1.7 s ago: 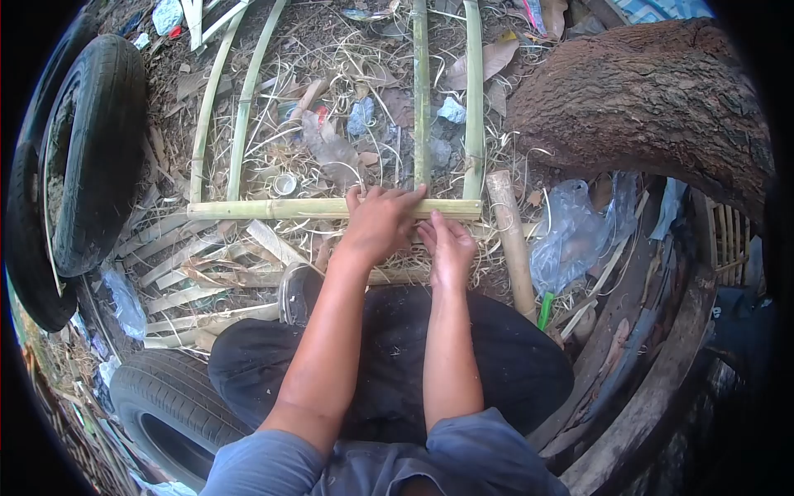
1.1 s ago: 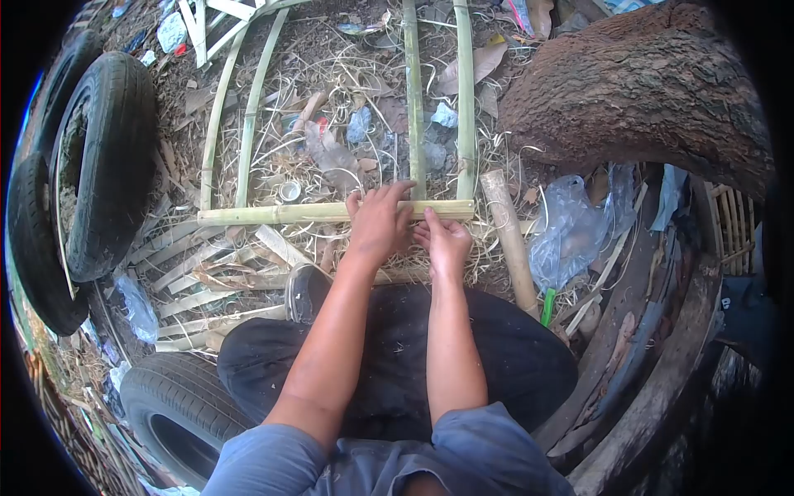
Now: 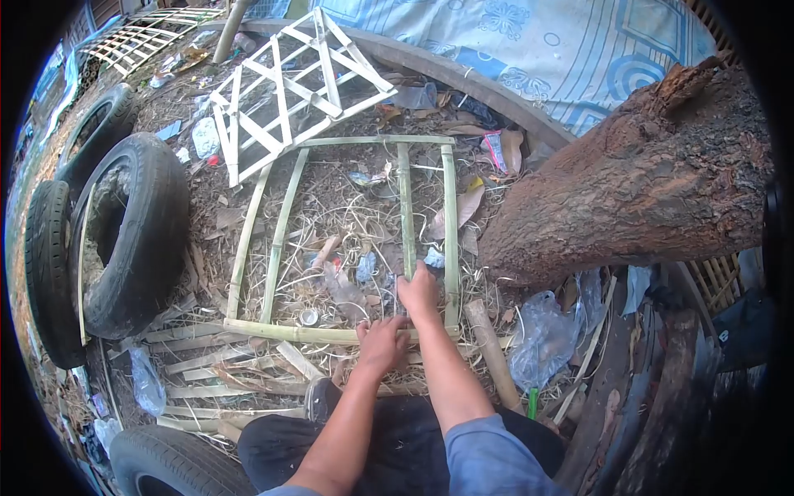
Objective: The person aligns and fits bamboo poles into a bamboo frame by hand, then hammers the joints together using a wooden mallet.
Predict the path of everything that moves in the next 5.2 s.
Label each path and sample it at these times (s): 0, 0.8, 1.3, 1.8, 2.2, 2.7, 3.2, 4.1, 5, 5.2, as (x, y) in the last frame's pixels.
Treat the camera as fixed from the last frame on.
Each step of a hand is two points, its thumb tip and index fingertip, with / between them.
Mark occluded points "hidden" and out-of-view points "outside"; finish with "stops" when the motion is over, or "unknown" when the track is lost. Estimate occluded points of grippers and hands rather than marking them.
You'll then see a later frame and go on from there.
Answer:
green bamboo slat: (407, 223) (410, 230) (407, 244) stops
left hand: (405, 336)/(406, 323) (404, 337)/(408, 322) (406, 334)/(406, 318) (408, 335)/(410, 325) (406, 334)/(409, 327) (394, 357)/(408, 318) (406, 357)/(425, 302) (408, 364)/(415, 306) unknown
right hand: (403, 278)/(416, 269) (404, 273)/(422, 261) (423, 315)/(428, 291) (425, 343)/(423, 317) (424, 343)/(418, 324) (428, 339)/(419, 328) (424, 344)/(419, 332) (330, 226)/(330, 224) (367, 195)/(375, 189) (429, 224)/(433, 218)

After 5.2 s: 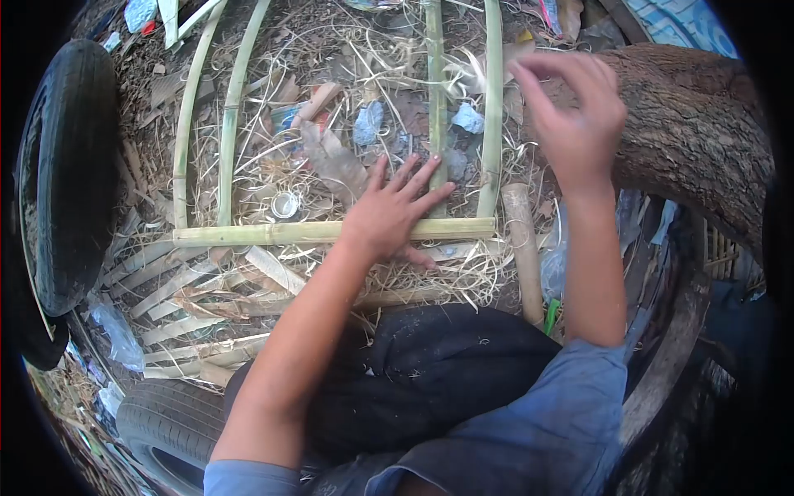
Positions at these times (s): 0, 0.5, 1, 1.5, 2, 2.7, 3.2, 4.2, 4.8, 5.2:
yellowish bamboo crosspiece: (333, 231) (340, 233) (338, 232) (338, 231) (349, 232) (321, 231) (325, 231) (341, 234) stops
left hand: (429, 267)/(453, 182) (442, 262)/(453, 180) (445, 251)/(450, 180) (429, 240)/(434, 224) (436, 235)/(434, 228) stops
right hand: (517, 68)/(527, 61) (457, 236)/(458, 230) (453, 232)/(459, 203) (451, 231)/(450, 189) (468, 236)/(472, 198) (448, 243)/(450, 216) (447, 242)/(449, 214) (434, 193)/(437, 192) stops

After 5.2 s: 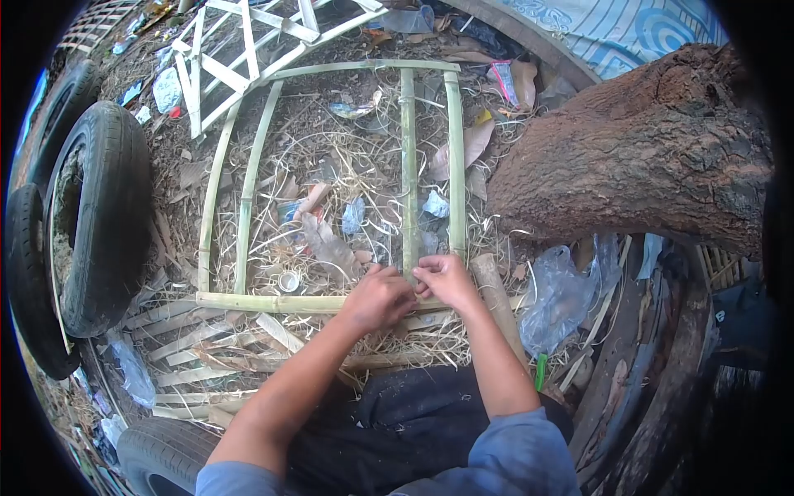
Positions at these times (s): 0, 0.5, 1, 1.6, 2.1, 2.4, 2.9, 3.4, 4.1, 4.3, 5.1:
thick bamboo mallet: (501, 312) (501, 312) (501, 312) (501, 312) (501, 312) (501, 312) (500, 309) (492, 334) (475, 335) (477, 329) (484, 332)
right hand: (413, 269)/(414, 266) (412, 269)/(415, 265) (411, 268)/(414, 267) (422, 297)/(426, 281) (414, 298)/(413, 299) (440, 319)/(448, 312) (514, 371)/(523, 350) (526, 373)/(533, 350) (523, 372)/(528, 347) stops

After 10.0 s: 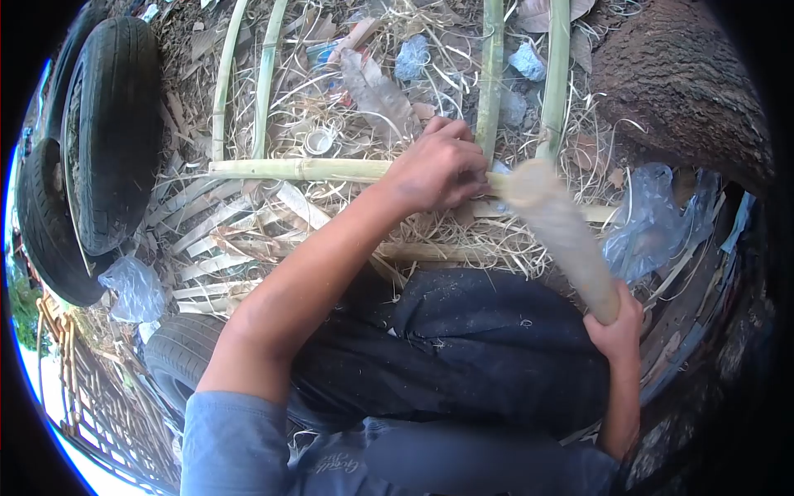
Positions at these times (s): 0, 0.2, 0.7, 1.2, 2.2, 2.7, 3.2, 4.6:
thick bamboo mallet: (568, 239) (553, 249) (557, 237) (569, 239) (553, 239) (573, 236) (552, 237) (570, 244)

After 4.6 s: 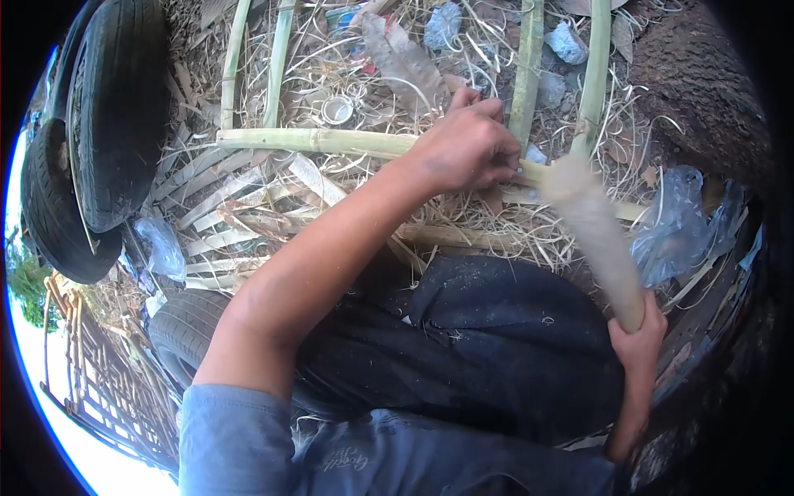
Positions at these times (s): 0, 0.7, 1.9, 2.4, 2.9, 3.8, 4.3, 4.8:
thick bamboo mallet: (599, 241) (591, 242) (597, 237) (640, 233) (622, 232) (622, 213) (633, 227) (590, 225)
left hand: (502, 176)/(505, 166) (504, 171)/(503, 162) (511, 179)/(506, 168) (503, 181)/(500, 170) (503, 177)/(502, 165) (493, 181)/(527, 133) stops

